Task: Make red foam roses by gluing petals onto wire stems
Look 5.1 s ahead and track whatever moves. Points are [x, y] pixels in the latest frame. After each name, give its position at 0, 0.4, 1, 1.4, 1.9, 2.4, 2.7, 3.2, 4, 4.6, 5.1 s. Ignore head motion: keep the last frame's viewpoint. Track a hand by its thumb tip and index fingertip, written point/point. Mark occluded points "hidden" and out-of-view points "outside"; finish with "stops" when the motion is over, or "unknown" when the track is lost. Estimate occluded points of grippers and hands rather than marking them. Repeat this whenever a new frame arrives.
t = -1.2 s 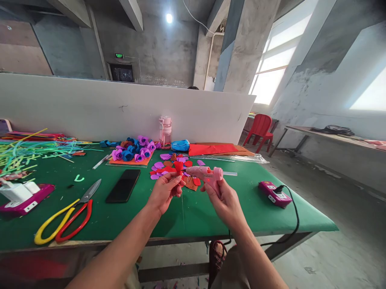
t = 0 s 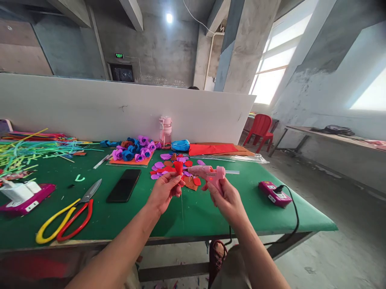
pink hot glue gun: [209, 173] [207, 173] [208, 174] [209, 173] [208, 173] [210, 173] [207, 173] [212, 172] [226, 179] [222, 180] [223, 183]
left hand: [183, 176]/[181, 175] [183, 176]/[182, 177] [183, 176]/[182, 175] [182, 176]/[182, 175] [183, 176]/[182, 176] [184, 176]/[183, 175] [184, 176]/[182, 176] [183, 176]/[183, 177] [185, 178]/[186, 176] [177, 176]/[179, 176] [187, 178]/[188, 180]
right hand: [209, 183]/[205, 181] [207, 183]/[206, 186] [207, 184]/[205, 183] [209, 184]/[205, 183] [208, 184]/[205, 183] [209, 182]/[206, 182] [208, 184]/[204, 180] [211, 181]/[208, 184] [223, 180]/[223, 185] [220, 185]/[224, 191] [208, 168]/[205, 174]

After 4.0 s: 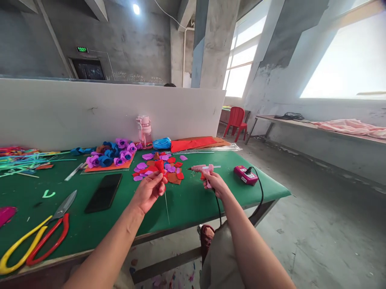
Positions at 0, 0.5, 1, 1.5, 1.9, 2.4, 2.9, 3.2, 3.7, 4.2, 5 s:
red foam rose on wire stem: [160, 166] [152, 167] [164, 166] [165, 170] [167, 172] [161, 168] [169, 172] [156, 162] [162, 166] [164, 163] [149, 173]
left hand: [164, 175]/[165, 173] [156, 174]/[159, 174] [166, 174]/[168, 176] [165, 179]/[167, 183] [168, 180]/[169, 187] [163, 177]/[163, 180] [167, 181]/[168, 182] [160, 176]/[159, 180] [166, 180]/[165, 184] [170, 181]/[171, 185] [156, 181]/[157, 180]
right hand: [202, 171]/[202, 176] [200, 176]/[205, 181] [185, 162]/[183, 168] [169, 172]/[166, 182] [168, 176]/[167, 183] [178, 168]/[174, 175] [165, 180]/[165, 175] [176, 170]/[173, 173] [171, 174]/[167, 176] [167, 174]/[166, 179] [162, 185]/[160, 182]

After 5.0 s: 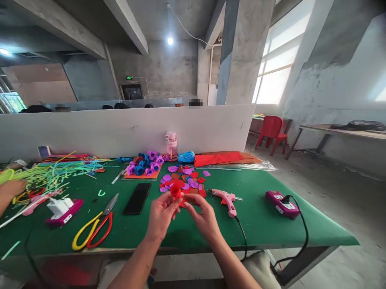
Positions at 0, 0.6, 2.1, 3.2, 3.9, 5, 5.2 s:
red foam rose on wire stem: [176, 190] [171, 200] [178, 207] [144, 188] [184, 165] [179, 159] [179, 175]
left hand: [181, 199]/[182, 197] [167, 198]/[171, 193] [172, 203]/[178, 196] [157, 199]/[158, 199] [178, 175]/[177, 177] [178, 175]/[176, 176] [182, 188]/[182, 190]
right hand: [187, 203]/[185, 199] [191, 185]/[189, 191] [180, 205]/[178, 202] [171, 225]/[165, 227] [173, 211]/[171, 216] [175, 214]/[177, 221] [175, 216]/[176, 222]

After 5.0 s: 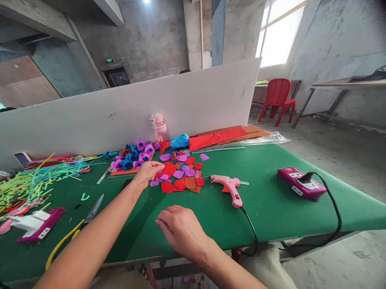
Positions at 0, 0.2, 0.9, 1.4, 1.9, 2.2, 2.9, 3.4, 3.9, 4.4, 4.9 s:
red foam rose on wire stem: [164, 147] [167, 166] [172, 158] [173, 158] [159, 145] [157, 144] [171, 161] [164, 161] stops
left hand: [164, 166]/[164, 168] [171, 181]/[172, 183] [167, 173]/[169, 172] [167, 172]/[168, 171] [158, 163]/[156, 165] [160, 167]/[157, 168] [179, 188]/[177, 187] [170, 187]/[169, 189] [170, 189]/[170, 191] [171, 189]/[172, 189] [173, 192]/[173, 189]
right hand: [159, 221]/[163, 227] [158, 223]/[161, 229] [157, 227]/[163, 233] [157, 231]/[164, 235] [160, 230]/[166, 235] [176, 194]/[174, 195] [188, 184]/[187, 187] [179, 188]/[181, 195] [181, 187]/[181, 195] stops

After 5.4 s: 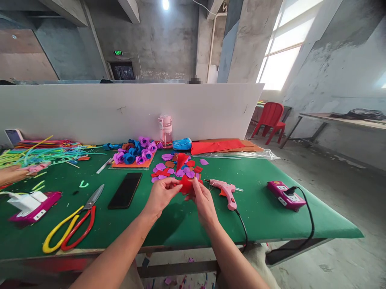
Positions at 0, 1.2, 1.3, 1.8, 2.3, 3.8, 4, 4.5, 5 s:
red foam rose on wire stem: [182, 160] [161, 167] [154, 166] [161, 167] [170, 169] [177, 179] [180, 179] stops
pink hot glue gun: [226, 189] [226, 189] [226, 189] [226, 189] [226, 189] [225, 178] [223, 190] [200, 207] [196, 211]
red foam petal: [187, 185] [174, 190] [177, 191] [179, 193] [177, 203] [179, 210] stops
left hand: [185, 185]/[183, 186] [164, 195]/[162, 192] [165, 195]/[166, 192] [169, 200]/[169, 189] [172, 199]/[171, 199] [174, 208]/[171, 209] stops
right hand: [192, 181]/[185, 185] [169, 201]/[175, 203] [171, 199]/[177, 202] [174, 206]/[180, 209] [183, 208]/[184, 215] [227, 197]/[229, 192] [219, 206]/[219, 208] [196, 223]/[198, 226] [193, 226]/[194, 227]

